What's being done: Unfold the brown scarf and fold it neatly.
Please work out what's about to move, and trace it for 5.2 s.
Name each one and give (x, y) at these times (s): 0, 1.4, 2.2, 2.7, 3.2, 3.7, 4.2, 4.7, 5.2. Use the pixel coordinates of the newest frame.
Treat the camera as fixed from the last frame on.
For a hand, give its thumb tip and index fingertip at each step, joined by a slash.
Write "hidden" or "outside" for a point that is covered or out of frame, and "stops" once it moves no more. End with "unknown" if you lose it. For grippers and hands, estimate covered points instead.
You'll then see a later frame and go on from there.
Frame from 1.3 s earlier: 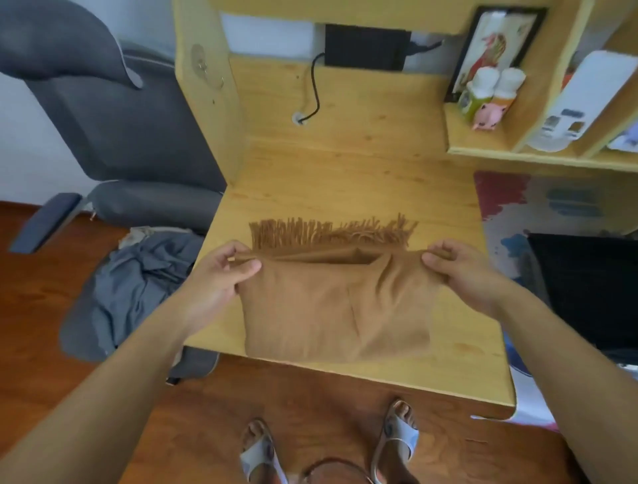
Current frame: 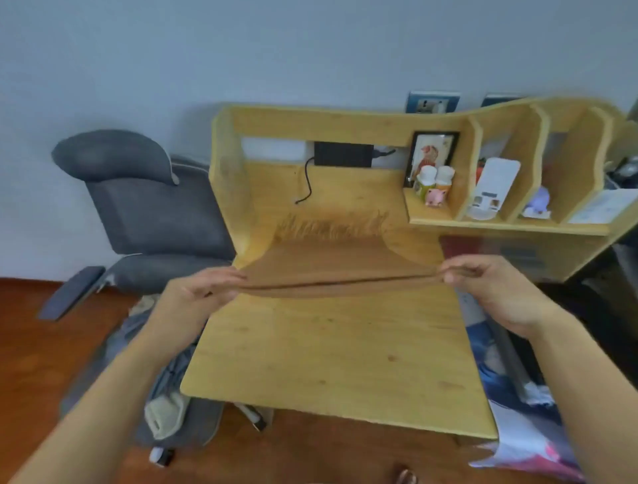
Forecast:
brown fringed scarf: (337, 264) (339, 354) stops
left hand: (241, 295)/(251, 286) (279, 443)/(279, 461) (284, 468)/(258, 427) (285, 455)/(291, 450) (286, 453)/(295, 442) (293, 446)/(300, 438) (293, 449)/(301, 439) stops
right hand: (437, 279)/(432, 276) (423, 432)/(423, 435) (433, 454)/(435, 437) (427, 447)/(432, 444) (419, 445)/(414, 455) (366, 460)/(358, 471) (410, 450)/(407, 462) (420, 445)/(420, 460) (414, 446)/(404, 459)

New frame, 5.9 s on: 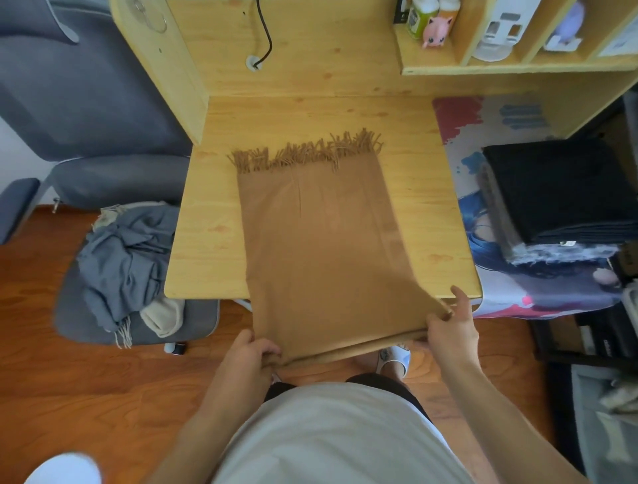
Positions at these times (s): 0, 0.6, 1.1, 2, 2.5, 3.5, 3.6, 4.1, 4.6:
brown fringed scarf: (324, 254) (315, 228) (316, 212) (325, 244) (326, 242) (317, 267) (319, 274) (306, 102) (319, 223)
left hand: (269, 366)/(285, 352) (256, 263)/(265, 271) (249, 210)/(253, 226) (305, 236)/(291, 211) (309, 264)/(297, 237) (225, 239)/(223, 234) (204, 195)/(211, 191) (171, 118)/(175, 99) (254, 263)/(241, 262)
right hand: (439, 319)/(447, 288) (427, 252)/(424, 245) (362, 176)/(365, 181) (374, 209)/(380, 217) (379, 221)/(385, 205) (413, 240)/(420, 239) (423, 208)/(418, 204) (440, 103)/(432, 85) (393, 265)/(381, 248)

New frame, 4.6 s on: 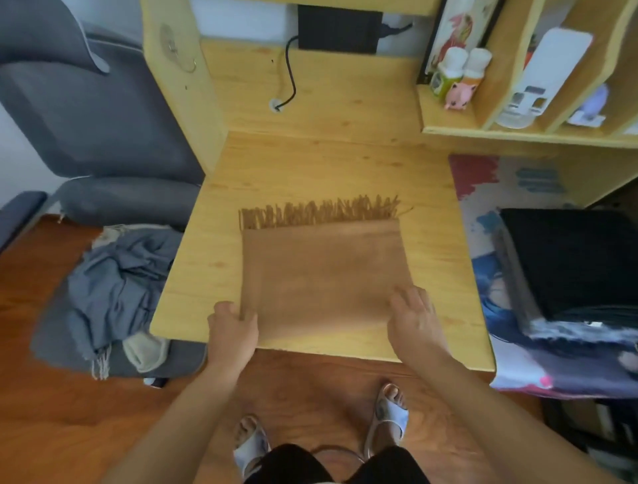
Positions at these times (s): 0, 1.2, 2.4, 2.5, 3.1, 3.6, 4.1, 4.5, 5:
brown fringed scarf: (324, 271) (339, 286) (373, 294) (369, 291) (359, 292) (504, 239) (358, 288) (376, 283) outside
left hand: (250, 308)/(237, 305) (277, 360)/(295, 328) (385, 309)/(386, 282) (383, 305)/(384, 277) (347, 284)/(341, 261) (390, 220)/(390, 214) (307, 283)/(281, 294) (350, 271)/(343, 273) outside
right hand: (400, 327)/(388, 306) (362, 372)/(339, 347) (425, 292)/(431, 281) (399, 306)/(397, 284) (391, 315)/(390, 329) (403, 252)/(403, 223) (337, 324)/(337, 287) (355, 359)/(382, 289) outside

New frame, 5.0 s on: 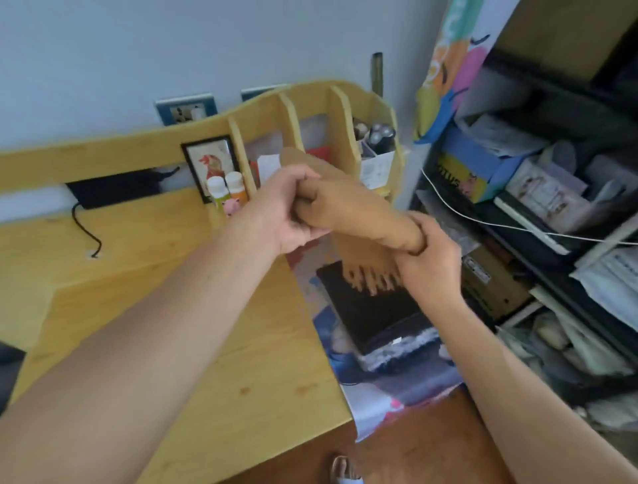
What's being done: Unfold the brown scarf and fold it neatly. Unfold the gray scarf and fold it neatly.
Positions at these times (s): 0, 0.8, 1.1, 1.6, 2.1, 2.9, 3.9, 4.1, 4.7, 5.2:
brown fringed scarf: (357, 220) (401, 272) (402, 266) (397, 273) (342, 323) stops
gray fringed scarf: outside outside outside outside outside outside outside outside (125, 328) (118, 373)
left hand: (323, 183)/(323, 183) (347, 275)/(340, 285) (362, 295)/(364, 262) (365, 293)/(344, 274) (131, 415)/(138, 413) outside outside outside outside (34, 300)/(41, 254)
right hand: (396, 248)/(399, 213) (434, 319)/(425, 301) (404, 275)/(397, 261) (419, 263)/(428, 248) (201, 351)/(193, 342) outside outside outside (184, 195)/(197, 194) (125, 218)/(103, 207)

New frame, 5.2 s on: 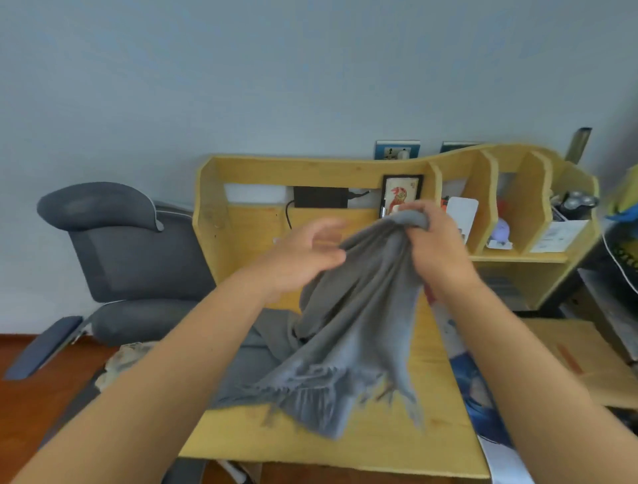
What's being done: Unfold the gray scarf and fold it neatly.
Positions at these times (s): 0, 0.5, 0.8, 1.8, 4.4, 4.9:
gray fringed scarf: (344, 329) (417, 297) (447, 293) (362, 243) (489, 355) (455, 348)
left hand: (344, 255)/(348, 228) (378, 313)/(366, 275) (401, 264)/(394, 224) (268, 108)/(278, 126) (492, 409)/(479, 407) (437, 399)/(436, 389)
right hand: (410, 218)/(397, 208) (464, 144)/(452, 142) (487, 152)/(470, 155) (592, 162)/(565, 146) outside (530, 401)/(497, 379)

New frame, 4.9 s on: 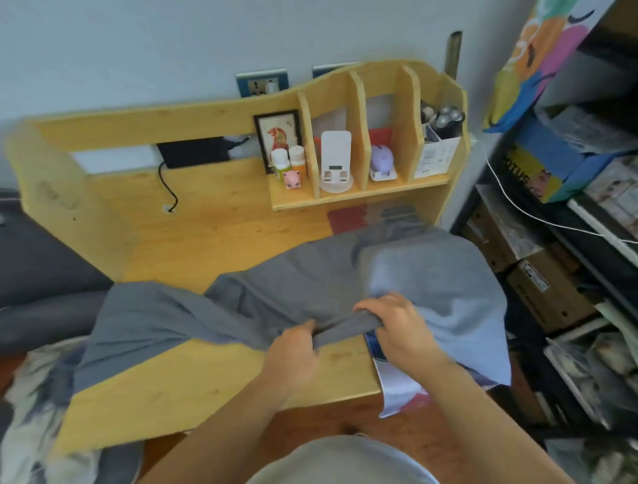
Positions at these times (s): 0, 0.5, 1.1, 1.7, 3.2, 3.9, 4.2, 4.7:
gray fringed scarf: (314, 294) (315, 290) (242, 321) (145, 256) (243, 316) (241, 327) (175, 322) (106, 253)
left hand: (317, 341)/(319, 332) (197, 309)/(216, 306) (132, 388)/(113, 397) outside (208, 351)/(211, 344) outside outside outside
right hand: (384, 328)/(358, 313) (398, 302)/(394, 285) (294, 285)/(271, 271) (339, 195)/(339, 185) (292, 314)/(272, 321) (249, 407)/(255, 386) (282, 277)/(273, 280) (328, 196)/(327, 185)

